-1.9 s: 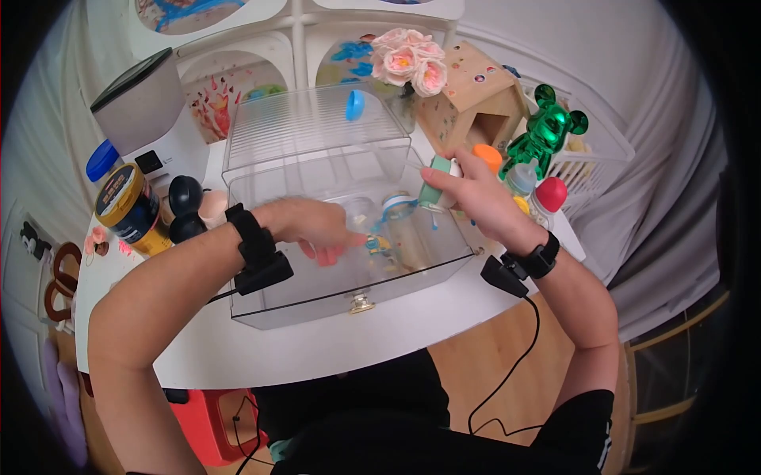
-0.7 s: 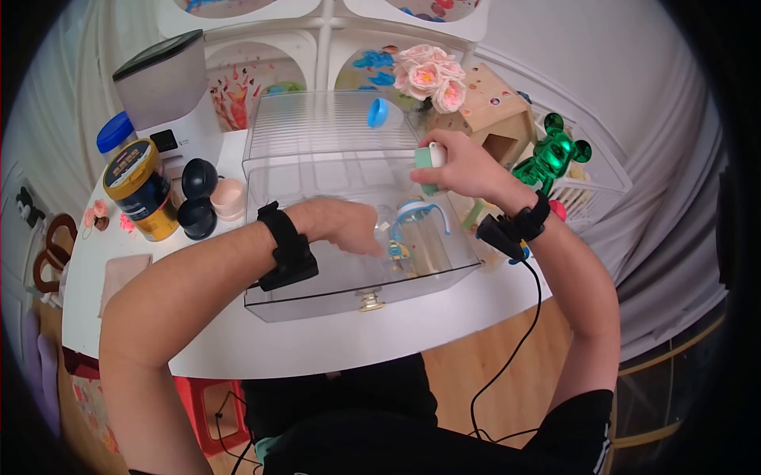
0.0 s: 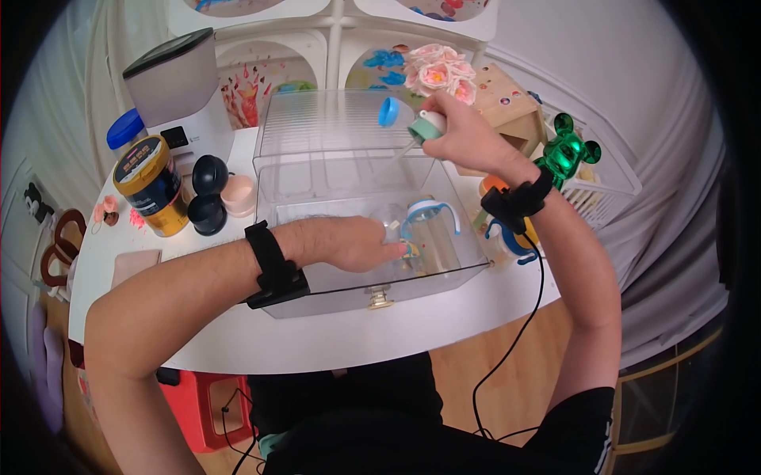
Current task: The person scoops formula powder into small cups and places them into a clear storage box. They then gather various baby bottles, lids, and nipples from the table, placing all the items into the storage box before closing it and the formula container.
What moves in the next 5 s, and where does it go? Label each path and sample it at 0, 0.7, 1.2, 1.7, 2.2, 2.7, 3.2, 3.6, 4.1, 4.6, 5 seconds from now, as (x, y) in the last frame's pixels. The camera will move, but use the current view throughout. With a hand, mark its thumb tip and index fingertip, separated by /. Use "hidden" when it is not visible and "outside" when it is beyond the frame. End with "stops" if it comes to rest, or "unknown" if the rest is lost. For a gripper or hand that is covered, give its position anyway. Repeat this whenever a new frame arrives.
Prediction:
mint green lid with straw: (427, 128) (401, 174) (438, 102) (369, 83) (354, 105) (366, 106) stops
blue and yellow handled lid: (514, 241) (514, 241) (514, 241) (514, 241) (514, 241) (514, 241) (514, 241) (523, 236) (321, 122) (241, 148) (279, 126)
clear plastic cup body: hidden hidden (500, 251) (500, 251) (500, 251) (500, 251) (500, 251) (500, 255) (352, 173) (240, 165) (269, 145)
clear bottle with cartoon print: (402, 242) (385, 243) stops
left hand: (407, 249)/(364, 255) (374, 310)/(362, 264) (372, 314)/(360, 262) (355, 323)/(358, 268) (299, 244)/(317, 182) (265, 194)/(280, 152) (270, 188)/(290, 150) (262, 171)/(286, 137) (293, 197)/(296, 136) (243, 201)/(262, 163) (265, 178)/(267, 122)
right hand: (427, 144)/(424, 112) (407, 195)/(394, 168) (423, 99)/(421, 85) (355, 81)/(361, 68) (337, 94)/(348, 95) (383, 43)/(396, 52) (517, 192)/(531, 187) (512, 254)/(521, 223) (392, 172)/(400, 118) (282, 199)/(261, 129) (293, 110)/(320, 125)

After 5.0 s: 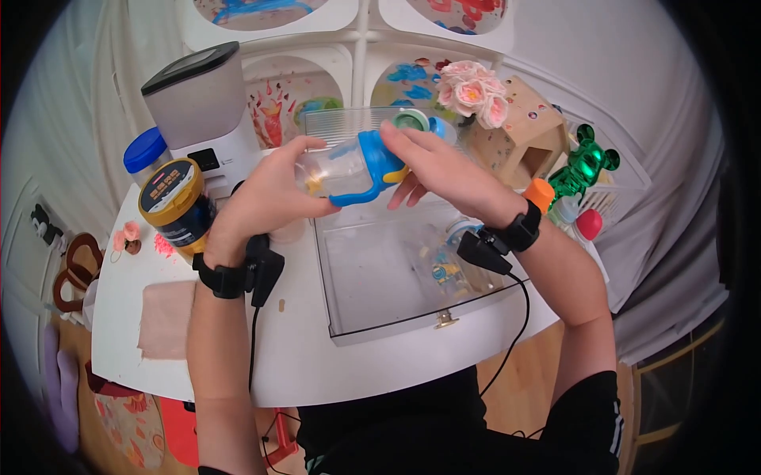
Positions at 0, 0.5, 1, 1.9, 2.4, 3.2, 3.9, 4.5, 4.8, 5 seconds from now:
blue and yellow handled lid: (380, 162) (464, 132) (552, 144) (501, 201) (498, 206) (495, 203) (500, 207) stops
clear plastic cup body: (329, 172) (312, 169) (346, 156) (363, 229) (356, 227) (343, 225) stops
left hand: (331, 208)/(324, 147) (312, 194)/(309, 165) (345, 174)/(346, 139) (357, 254)/(367, 201) (332, 243)/(355, 196) (363, 234)/(372, 186) (327, 193)/(335, 157) (327, 189)/(352, 153) (342, 197)/(360, 153) (344, 200)/(361, 154)
right hand: (372, 139)/(382, 150) (458, 156)/(463, 99) (534, 159)/(555, 122) (500, 210)/(505, 199) (501, 211)/(501, 200) (507, 204)/(503, 198) (558, 174)/(554, 154) (547, 222)/(533, 189) (545, 221)/(535, 196) (544, 220)/(534, 196)

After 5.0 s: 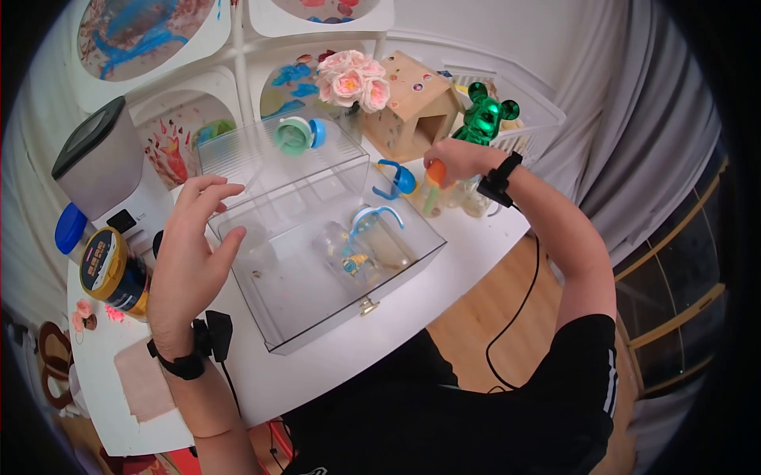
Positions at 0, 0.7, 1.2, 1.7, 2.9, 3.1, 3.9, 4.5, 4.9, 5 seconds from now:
orange bottle cap: (436, 171) (443, 169) (449, 153) (381, 119) (299, 168) (309, 150) (315, 171) (320, 158) (314, 155) (313, 158)
yellow nipple collar with green handles: (433, 184) (436, 184) (445, 166) (357, 135) (290, 187) (285, 168) (289, 189) (302, 170) (293, 168) (294, 171)
amber tinted bottle body: (428, 201) (430, 201) (440, 183) (315, 174) (253, 218) (249, 202) (256, 227) (257, 192) (257, 203) (258, 206)
left hand: (236, 236)/(237, 192) (223, 226)/(237, 187) (235, 232)/(240, 193) (268, 243)/(252, 177) (270, 250)/(248, 193) (266, 235)/(240, 177) (249, 246)/(257, 195) (273, 229)/(236, 151) (231, 179)/(245, 176) (239, 183)/(247, 178)
right hand: (446, 186)/(431, 165) (456, 185)/(440, 154) (461, 172)/(445, 146) (371, 161)/(360, 109) (321, 190)/(270, 152) (312, 190)/(285, 120) (313, 191)/(284, 188) (323, 169)/(297, 154) (319, 170)/(292, 163) (318, 174)/(290, 165)

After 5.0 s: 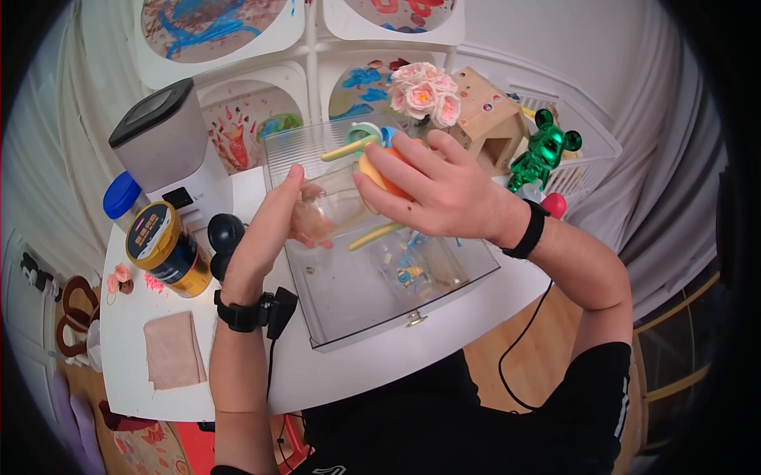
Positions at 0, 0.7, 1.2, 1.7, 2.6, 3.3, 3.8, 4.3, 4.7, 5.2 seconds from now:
orange bottle cap: (394, 170) (423, 150) (513, 113) (519, 152) (500, 171) (502, 173) (499, 173) (531, 148) (433, 171) (438, 148)
yellow nipple collar with green handles: (370, 178) (398, 156) (497, 106) (509, 148) (491, 167) (493, 169) (487, 169) (513, 143) (420, 182) (428, 172)
amber tinted bottle body: (328, 207) (322, 198) (299, 186) (340, 183) (350, 233) stops
left hand: (311, 182)/(317, 177) (293, 192)/(307, 197) (299, 210)/(294, 167) (359, 207)/(334, 145) (343, 247)/(357, 206) (377, 210)/(387, 182) (398, 183)/(417, 169) (401, 278)/(407, 252) (396, 291)/(413, 254) (402, 268)/(413, 232)
right hand: (394, 185)/(371, 174) (414, 172)/(395, 159) (483, 130)/(504, 78) (496, 159)/(524, 128) (483, 180)/(504, 148) (476, 179)/(507, 152) (479, 182)/(502, 152) (505, 162)/(531, 125) (433, 194)/(427, 159) (428, 171)/(426, 139)

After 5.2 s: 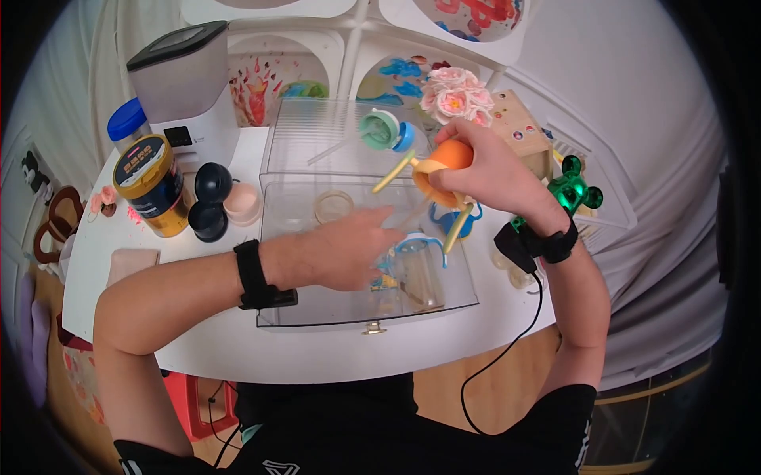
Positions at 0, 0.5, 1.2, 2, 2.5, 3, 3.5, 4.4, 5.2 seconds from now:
orange bottle cap: (452, 159) (441, 168) (403, 197) (396, 203) (400, 201) (399, 205) (394, 209) (418, 201) (423, 203)
yellow nipple collar with green handles: (433, 182) (425, 186) (393, 211) (390, 214) (392, 217) (393, 221) (391, 226) (412, 225) (419, 227)
clear bottle with cartoon print: (383, 277) (383, 277) (383, 277) (383, 277) (383, 277) (383, 277) (381, 278) (394, 293) (394, 293)
left hand: (375, 273)/(399, 239) (403, 294)/(425, 250) (403, 306)/(416, 256) (395, 302)/(396, 277) (350, 297)/(393, 267) (355, 303)/(392, 262) (353, 300)/(384, 259) (418, 225)/(405, 202) (425, 241)/(404, 178)
right hand: (433, 180)/(443, 147) (429, 193)/(433, 152) (407, 219)/(402, 190) (409, 219)/(397, 189) (406, 221)/(401, 189) (408, 226)/(399, 196) (406, 230)/(396, 203) (417, 230)/(400, 163) (404, 206)/(420, 202)

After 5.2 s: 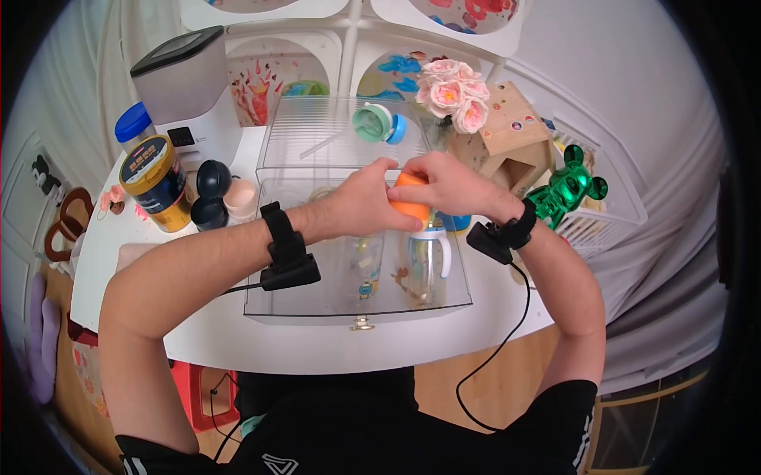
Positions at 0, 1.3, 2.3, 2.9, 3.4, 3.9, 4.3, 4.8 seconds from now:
orange bottle cap: (411, 192) (469, 182) (463, 257) (465, 253) stops
yellow nipple collar with green handles: (407, 217) (404, 242) (402, 229) stops
clear bottle with cartoon print: (365, 273) (365, 273) (365, 273) (402, 286) (394, 282) stops
clear storage box drawer with gold knob: (358, 259) (356, 282) (362, 281) (367, 278) (372, 275) (365, 269) stops
left hand: (414, 231)/(395, 170) (400, 245)/(383, 237) (360, 321)/(354, 282) (384, 308)/(371, 278) (373, 301)/(367, 283) (329, 346)/(336, 318) (312, 322)/(323, 291) (273, 215)/(273, 204)
right hand: (391, 195)/(411, 192) (467, 192)/(482, 181) (452, 276)/(461, 253) (442, 258)/(452, 248) (448, 251)/(460, 227) (464, 250)/(465, 239) (485, 214)/(485, 201) (459, 228)/(458, 209)

